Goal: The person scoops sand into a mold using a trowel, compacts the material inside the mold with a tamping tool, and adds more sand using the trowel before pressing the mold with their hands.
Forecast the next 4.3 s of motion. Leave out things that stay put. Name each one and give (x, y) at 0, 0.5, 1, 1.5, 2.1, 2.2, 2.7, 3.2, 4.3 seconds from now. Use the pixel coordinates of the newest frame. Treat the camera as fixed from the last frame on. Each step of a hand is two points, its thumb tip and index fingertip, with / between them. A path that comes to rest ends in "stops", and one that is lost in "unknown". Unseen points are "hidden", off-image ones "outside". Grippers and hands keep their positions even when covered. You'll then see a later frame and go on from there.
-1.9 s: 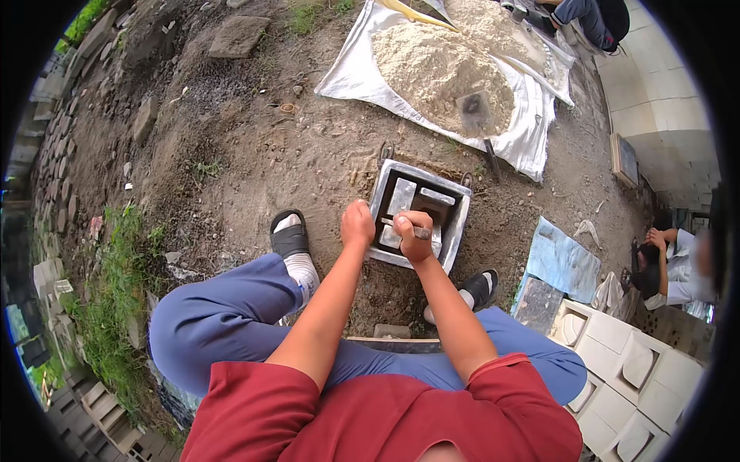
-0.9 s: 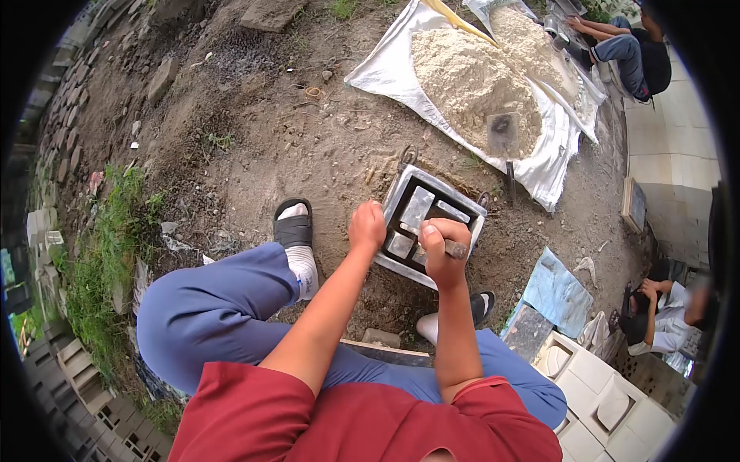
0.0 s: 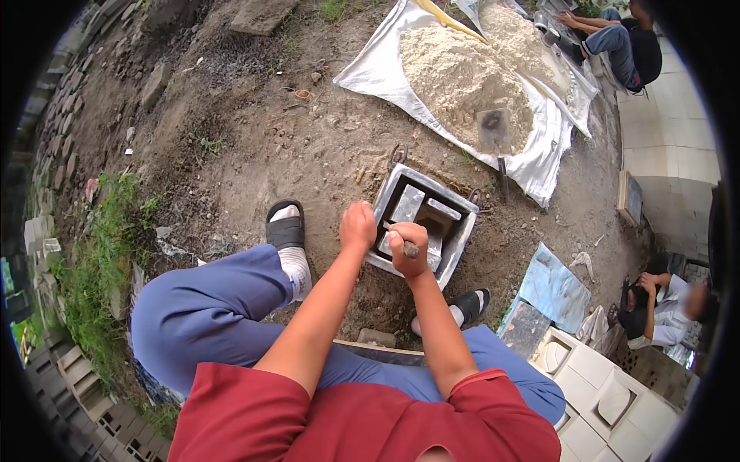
metal scraper with wooden handle: (404, 241) (402, 238) (412, 243) (416, 244) (405, 252) (403, 251) (416, 230) (411, 235) (410, 240)
right hand: (391, 233)/(396, 242) (390, 232)/(390, 236) (400, 231)/(400, 238) (403, 233)/(406, 244) (391, 240)/(398, 250) (389, 240)/(396, 250) (405, 218)/(409, 233) (401, 220)/(402, 232) (399, 227)/(401, 238)

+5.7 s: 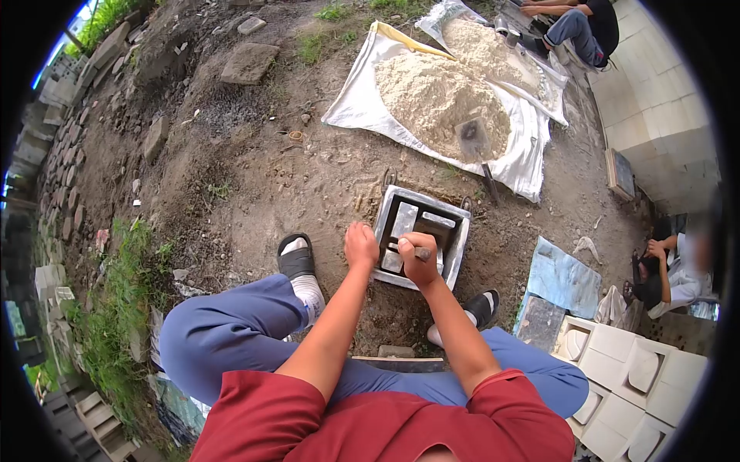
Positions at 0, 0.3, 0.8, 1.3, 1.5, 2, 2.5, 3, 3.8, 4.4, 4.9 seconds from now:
metal scraper with wooden handle: (413, 251) (404, 258) (411, 257) (412, 254) (411, 253) (413, 242) (412, 250) (406, 257) (418, 235) (406, 229) (404, 225)
left hand: (364, 225)/(365, 226) (364, 225)/(365, 226) (365, 226)/(366, 227) (365, 227)/(366, 229) (366, 226)/(367, 227) (365, 227)/(367, 229) (364, 227)/(365, 229) (364, 229)/(366, 230) (365, 227)/(366, 227) (357, 225)/(367, 223) (342, 238)/(353, 233)
right hand: (400, 241)/(406, 252) (394, 246)/(401, 256) (399, 246)/(406, 256) (403, 245)/(410, 258) (397, 240)/(405, 253) (398, 235)/(405, 249) (402, 239)/(409, 252) (394, 245)/(400, 253) (409, 218)/(413, 240) (400, 209)/(397, 229) (394, 208)/(398, 230)

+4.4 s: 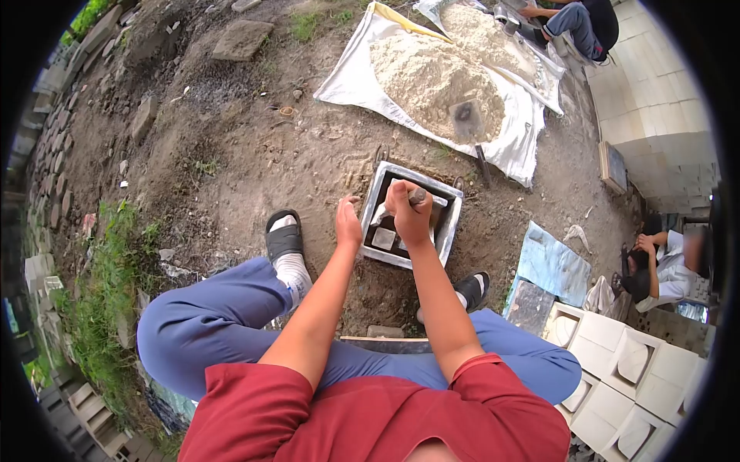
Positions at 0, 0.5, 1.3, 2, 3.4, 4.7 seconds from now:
metal scraper with wooden handle: (400, 203) (397, 201) (403, 199) (394, 206) (391, 231) (401, 212)
left hand: (347, 202)/(358, 200) (331, 215)/(343, 210) (334, 214)/(343, 210) stops
right hand: (394, 182)/(390, 203) (387, 183)/(391, 205) (387, 180)/(395, 202) (381, 189)/(388, 207) (376, 212)/(382, 231) (384, 192)/(390, 215)

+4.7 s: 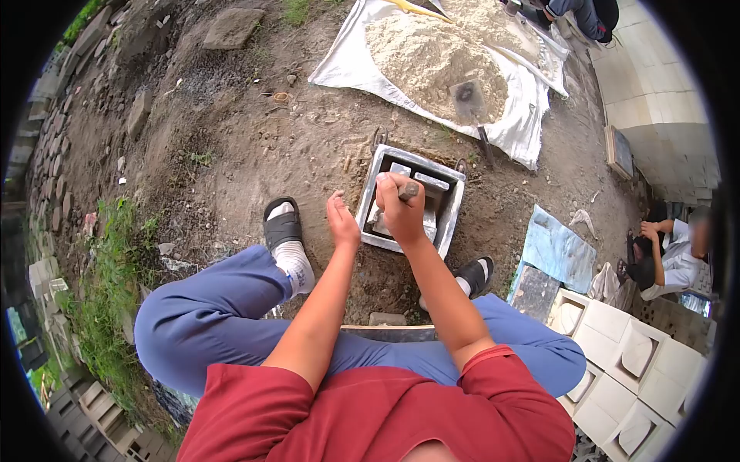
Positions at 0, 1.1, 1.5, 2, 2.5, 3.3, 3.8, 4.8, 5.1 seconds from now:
metal scraper with wooden handle: (399, 198) (407, 202) (395, 204) (393, 208) (368, 212) (416, 231) (485, 262) (486, 227) (486, 226)
left hand: (336, 198)/(342, 193) (337, 198)/(341, 191) (337, 197)/(340, 191) (339, 197)/(342, 190) (341, 199)/(345, 195) (334, 198)/(339, 203) (403, 223)/(355, 194) (382, 232)/(393, 209) (385, 232)/(395, 211)
right hand: (380, 177)/(387, 201) (396, 182)/(400, 209) (384, 185)/(387, 209) (381, 190)/(383, 213) (356, 200)/(364, 217) (409, 200)/(405, 230) (508, 222)/(485, 253) (514, 208)/(497, 233) (513, 206)/(495, 232)

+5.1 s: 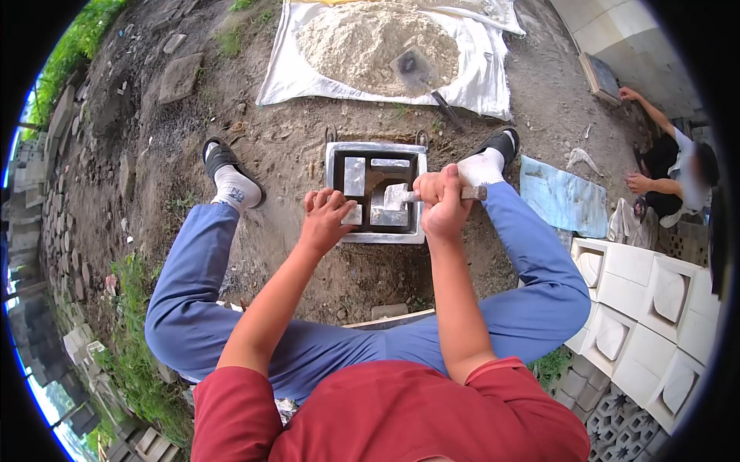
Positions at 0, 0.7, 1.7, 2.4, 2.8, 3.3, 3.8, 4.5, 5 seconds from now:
metal scraper with wooden handle: (430, 195) (424, 209) (368, 192) (364, 209) (360, 210) (370, 207) (363, 209) (351, 207) (361, 213)
left hand: (352, 227)/(355, 204) (342, 185)/(312, 175) (342, 185)/(315, 175) (341, 186)/(319, 178) stops
right hand: (454, 164)/(446, 199) (448, 184)/(439, 216) (354, 167)/(360, 198) (358, 205)/(365, 215) (360, 189)/(368, 211) (380, 188)/(376, 212) (365, 197)/(370, 216) (348, 190)/(359, 211) (363, 204)/(370, 218)

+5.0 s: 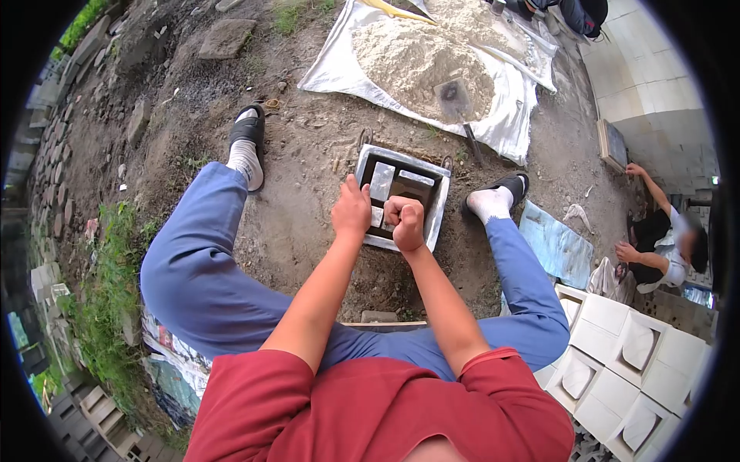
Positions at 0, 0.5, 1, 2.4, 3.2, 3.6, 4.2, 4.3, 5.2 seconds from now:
right hand: (407, 207)/(400, 223) (427, 199)/(408, 218) (429, 194)/(408, 217) (421, 203)/(405, 222) (427, 180)/(409, 209) (418, 185)/(402, 213) (407, 218)/(396, 227) (403, 201)/(394, 221) (395, 204)/(389, 223)

